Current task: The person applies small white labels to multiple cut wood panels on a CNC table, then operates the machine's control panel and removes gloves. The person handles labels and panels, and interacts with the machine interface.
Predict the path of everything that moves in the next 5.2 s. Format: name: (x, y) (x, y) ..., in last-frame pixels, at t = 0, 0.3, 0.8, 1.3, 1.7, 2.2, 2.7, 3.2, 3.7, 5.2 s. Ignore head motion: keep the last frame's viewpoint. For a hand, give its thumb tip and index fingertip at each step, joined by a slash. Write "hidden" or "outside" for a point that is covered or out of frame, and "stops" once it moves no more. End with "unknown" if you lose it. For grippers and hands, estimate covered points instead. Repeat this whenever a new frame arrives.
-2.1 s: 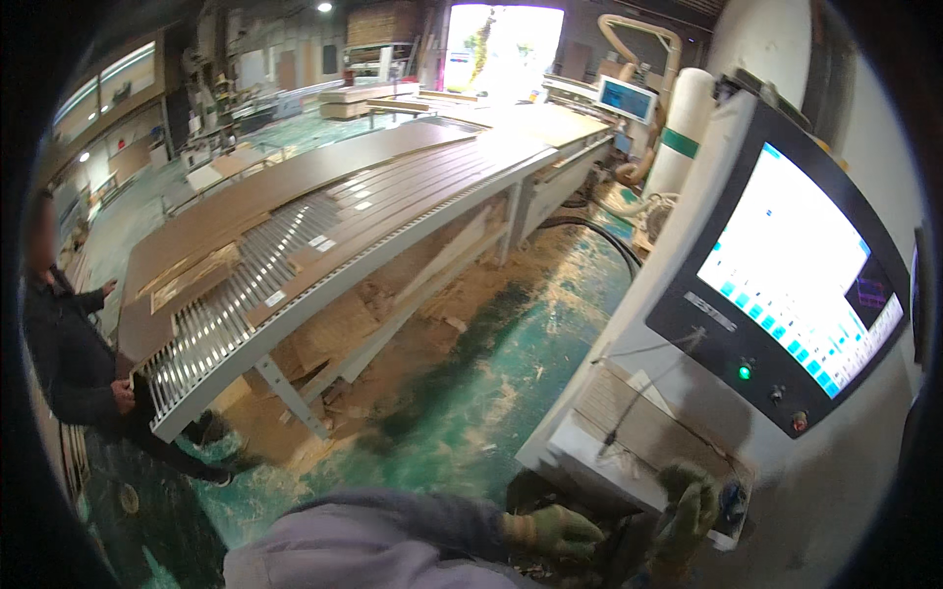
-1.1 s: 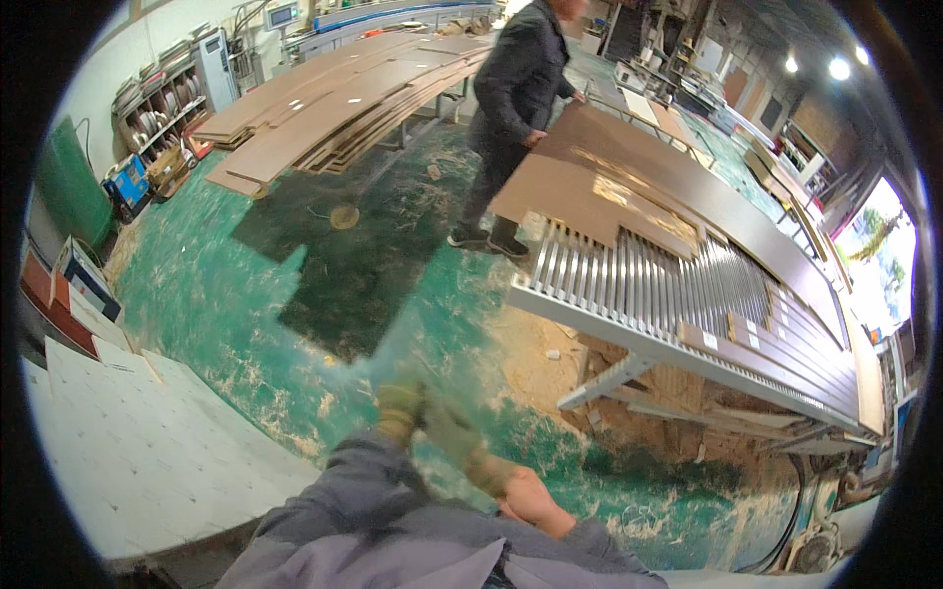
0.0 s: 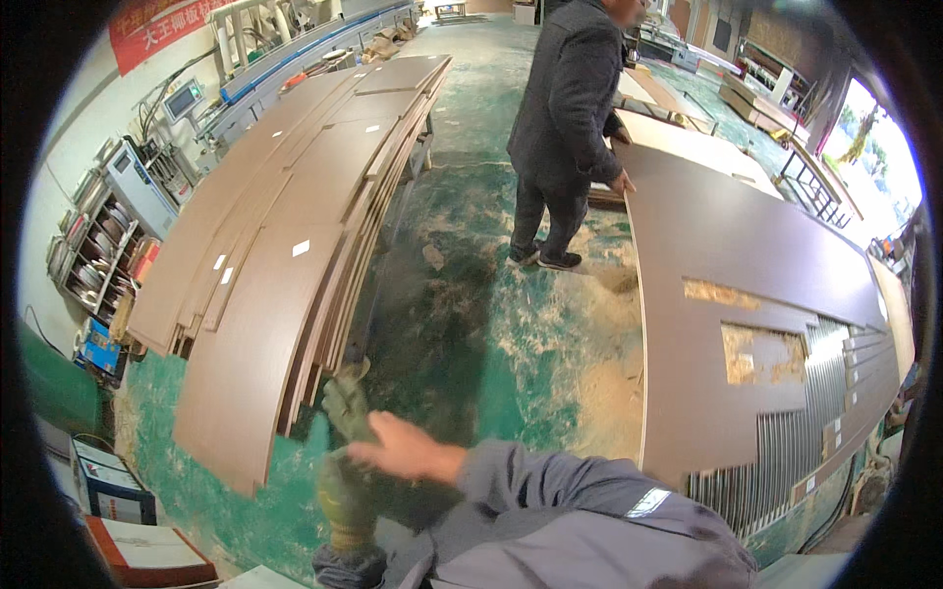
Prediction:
pair of green work gloves: (348, 409) (372, 288) (469, 134) (472, 61) (499, 44) (509, 25) (536, 37) (542, 28) (546, 23) hidden
left hand: (330, 460)/(349, 451) (380, 256)/(396, 254) (448, 117)/(455, 122) (464, 62)/(458, 60) (485, 42)/(488, 44) (508, 23)/(507, 26) (503, 19)/(503, 21) (497, 27)/(495, 28) (506, 23)/(505, 23) (611, 26)/(610, 27)
right hand: (357, 449)/(376, 435) (388, 261)/(395, 279) (496, 134)/(497, 144) (477, 56)/(478, 63) (511, 43)/(511, 46) (510, 24)/(512, 28) (535, 35)/(537, 38) (539, 33)/(540, 35) (545, 22)/(547, 23) (602, 32)/(602, 33)

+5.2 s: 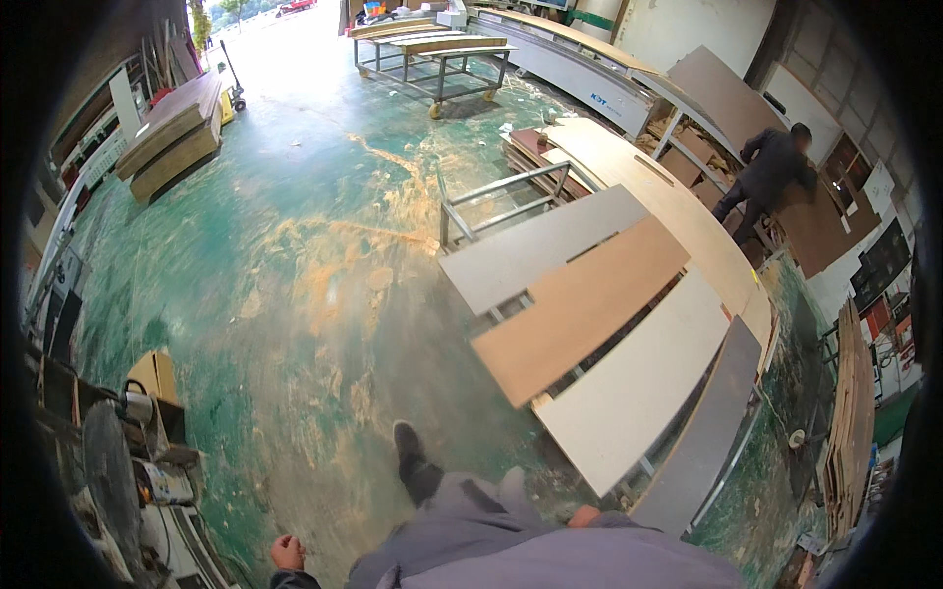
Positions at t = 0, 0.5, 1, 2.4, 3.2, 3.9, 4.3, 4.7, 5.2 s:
pair of green work gloves: hidden (397, 203) (397, 199) (415, 69) (435, 47) (429, 26) hidden hidden hidden
left hand: (295, 541)/(292, 538) (254, 363)/(254, 368) (262, 165)/(261, 170) (378, 40)/(377, 44) (410, 11)/(412, 14) (382, 23)/(382, 27) (379, 23)/(379, 27) (372, 28)/(373, 29) (358, 26)/(358, 28)
right hand: (572, 526)/(574, 525) (405, 203)/(407, 200) (394, 199)/(400, 205) (415, 67)/(417, 70) (436, 45)/(437, 48) (435, 24)/(443, 24) (446, 19)/(450, 20) (403, 31)/(405, 33) (379, 27)/(380, 29)

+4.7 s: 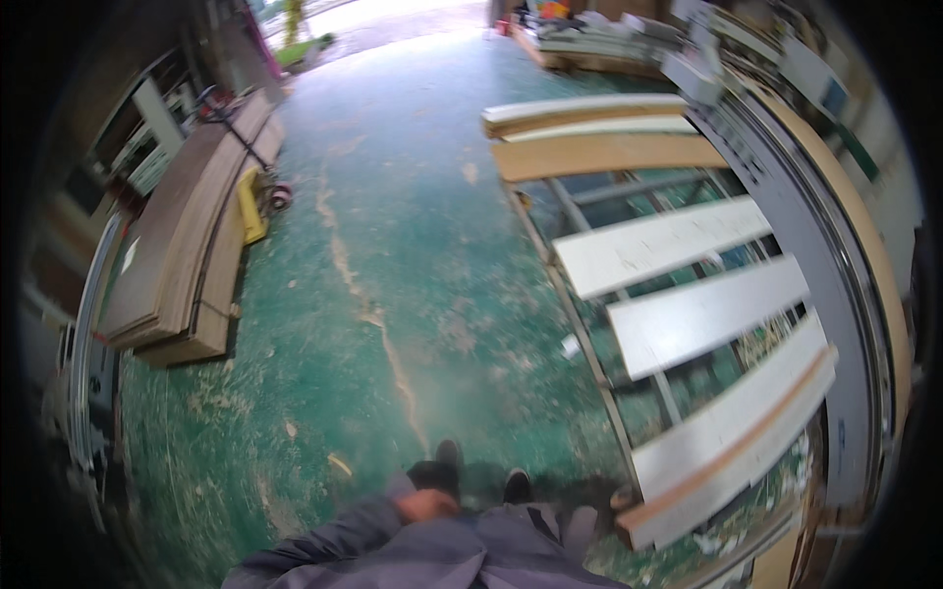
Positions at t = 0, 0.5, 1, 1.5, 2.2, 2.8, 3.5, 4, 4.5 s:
pair of green work gloves: hidden hidden hidden (425, 122) (318, 76) (299, 79) (248, 87) (211, 115) (220, 75)
left hand: (446, 519)/(455, 511) (393, 382)/(399, 374) (352, 261)/(348, 265) (336, 168)/(336, 174) (320, 69)/(322, 71) (296, 77)/(296, 75) (246, 84)/(246, 85) (213, 113)/(213, 119) (219, 72)/(216, 74)
right hand: (593, 511)/(598, 506) (505, 372)/(510, 372) (487, 242)/(492, 248) (422, 117)/(425, 118) (321, 69)/(321, 71) (366, 64)/(367, 66) (330, 49)/(331, 51) (319, 67)/(321, 67) (250, 66)/(249, 67)

